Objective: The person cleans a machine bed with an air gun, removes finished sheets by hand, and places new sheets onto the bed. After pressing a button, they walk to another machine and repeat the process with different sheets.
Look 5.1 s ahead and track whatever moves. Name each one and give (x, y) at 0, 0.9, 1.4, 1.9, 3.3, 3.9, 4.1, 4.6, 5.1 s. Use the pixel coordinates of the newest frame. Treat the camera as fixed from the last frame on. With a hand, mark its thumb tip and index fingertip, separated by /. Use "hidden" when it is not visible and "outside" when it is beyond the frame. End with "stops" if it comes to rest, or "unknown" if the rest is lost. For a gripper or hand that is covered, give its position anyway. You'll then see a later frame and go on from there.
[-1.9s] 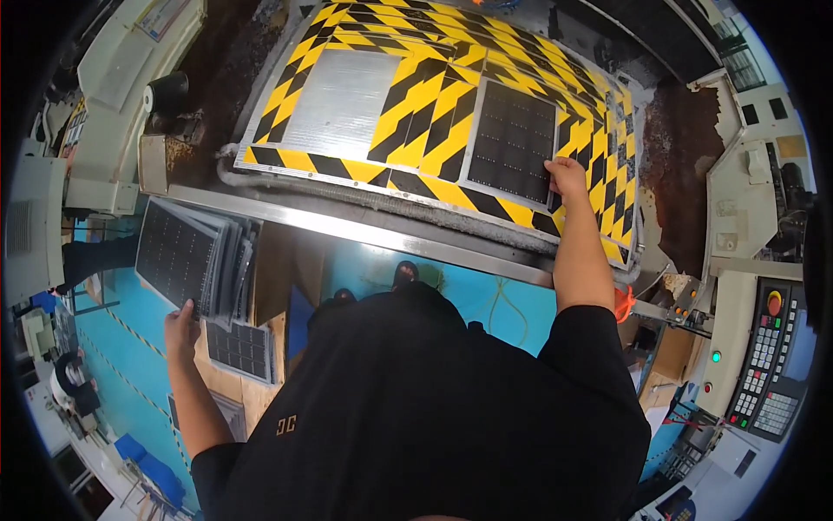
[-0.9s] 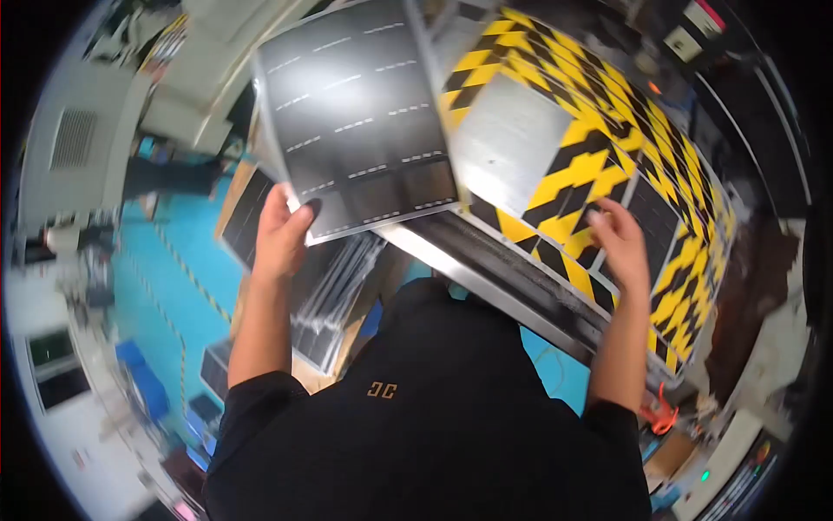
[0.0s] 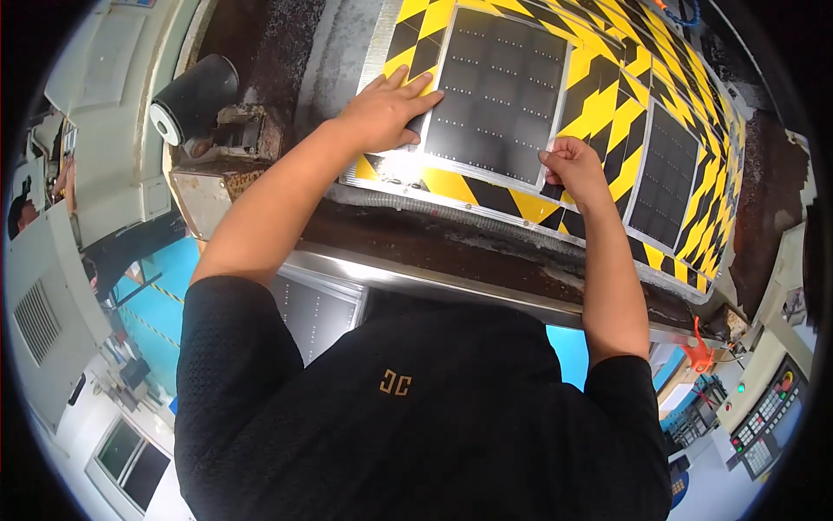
right hand: (542, 153)/(547, 152) (542, 155)/(548, 155) (543, 154)/(547, 154) (541, 158)/(547, 158) (542, 151)/(567, 121) (533, 154)/(558, 118) (569, 150)/(591, 120) (692, 205)/(690, 202) (688, 210)/(683, 200)

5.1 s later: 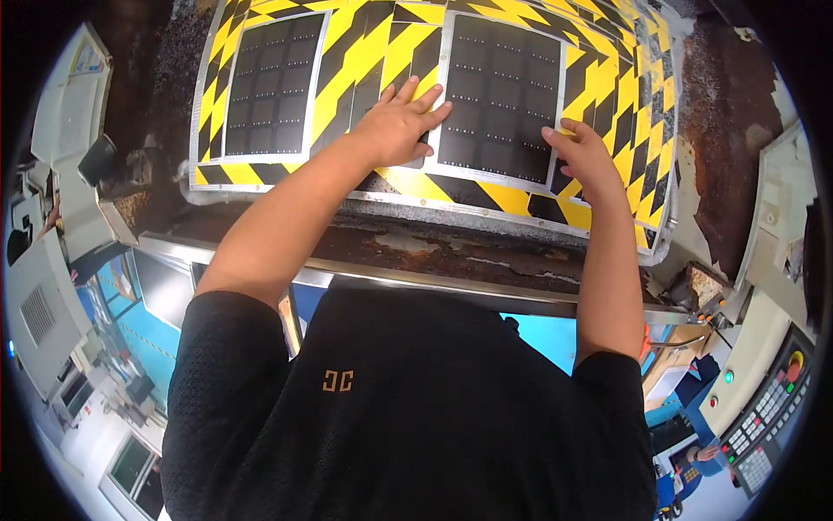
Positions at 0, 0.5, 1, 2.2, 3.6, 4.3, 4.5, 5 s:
right hand: (550, 126)/(561, 122) (555, 133)/(558, 131) (551, 138)/(557, 137) (551, 137)/(559, 138) (551, 136)/(558, 137) (748, 290)/(755, 271) (702, 288)/(724, 300) (693, 284)/(715, 309)

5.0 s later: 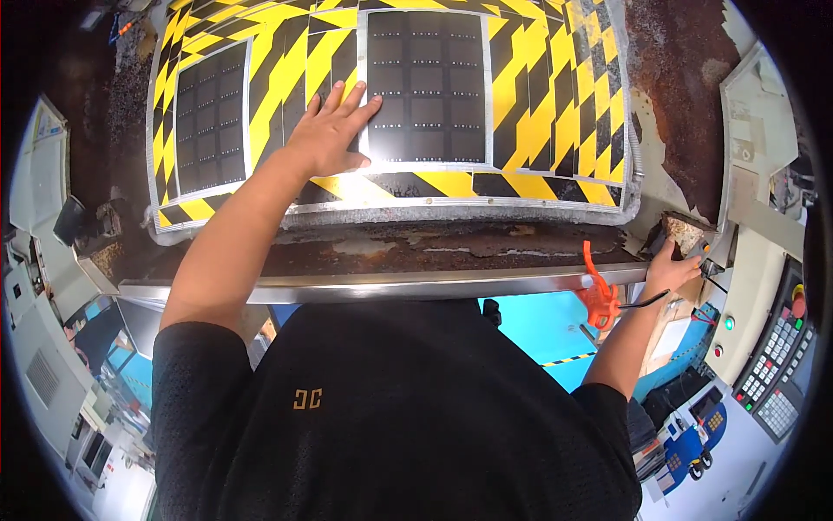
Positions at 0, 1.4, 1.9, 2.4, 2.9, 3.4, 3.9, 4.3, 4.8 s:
orange air gun: (599, 300) (599, 300) (599, 300) outside outside outside (414, 510) (413, 495) hidden
right hand: (672, 236)/(700, 257) (681, 233)/(712, 248) (592, 292)/(620, 260) (617, 451)/(608, 422) outside outside (430, 500)/(432, 491) (424, 489)/(424, 478) (436, 386)/(423, 384)

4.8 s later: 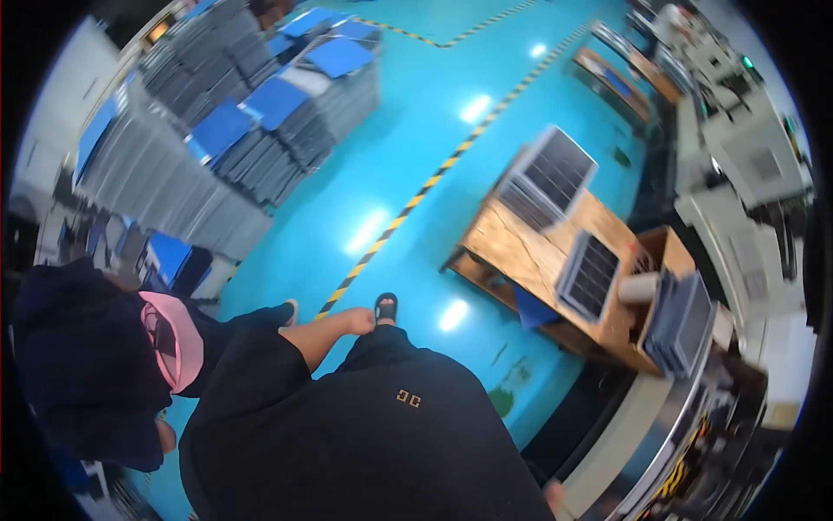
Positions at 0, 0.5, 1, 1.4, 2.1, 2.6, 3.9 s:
left hand: (372, 324)/(372, 324) (335, 262)/(335, 261) (337, 192)/(334, 195) (378, 145)/(377, 157) (430, 34)/(427, 39) (467, 34)/(462, 39) (550, 15)/(545, 17)
right hand: (535, 485)/(547, 478) (499, 235)/(498, 237) (485, 158)/(489, 167) (506, 110)/(510, 118) (518, 86)/(516, 93) (554, 62)/(553, 68) (595, 46)/(595, 49)

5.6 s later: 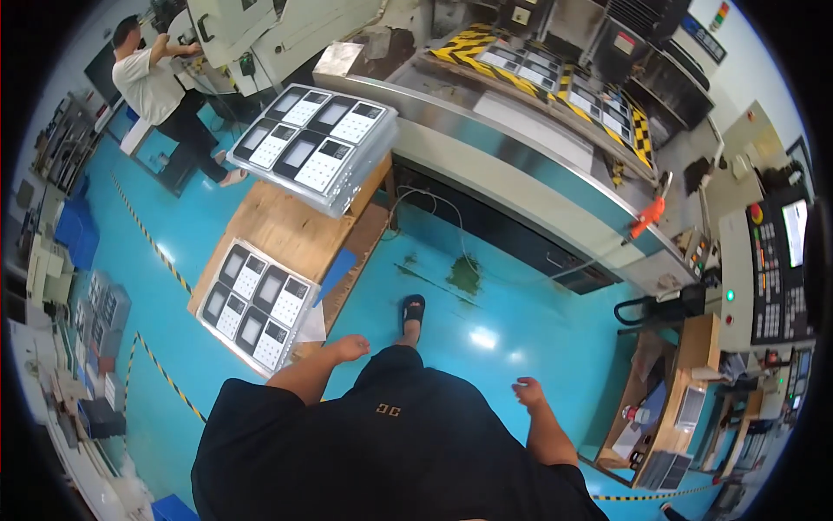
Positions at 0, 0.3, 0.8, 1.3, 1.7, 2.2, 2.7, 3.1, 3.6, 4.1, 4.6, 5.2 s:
orange air gun: (649, 216) (649, 216) (643, 190) (562, 170) (647, 189) (644, 187) (641, 184) stops
left hand: (367, 348)/(365, 345) (363, 282)/(363, 279) (348, 188)/(353, 185) (348, 137)/(351, 133) (386, 117)/(391, 103) (389, 117)/(391, 103) (384, 121)/(389, 113) (387, 122)/(392, 112) (385, 105)/(390, 95) (385, 135)/(395, 123) (385, 142)/(396, 121) unknown
right hand: (508, 384)/(512, 380) (596, 276)/(608, 274) (632, 186)/(630, 189) (565, 191)/(572, 196) (637, 192)/(632, 203) (634, 188)/(635, 206) stops

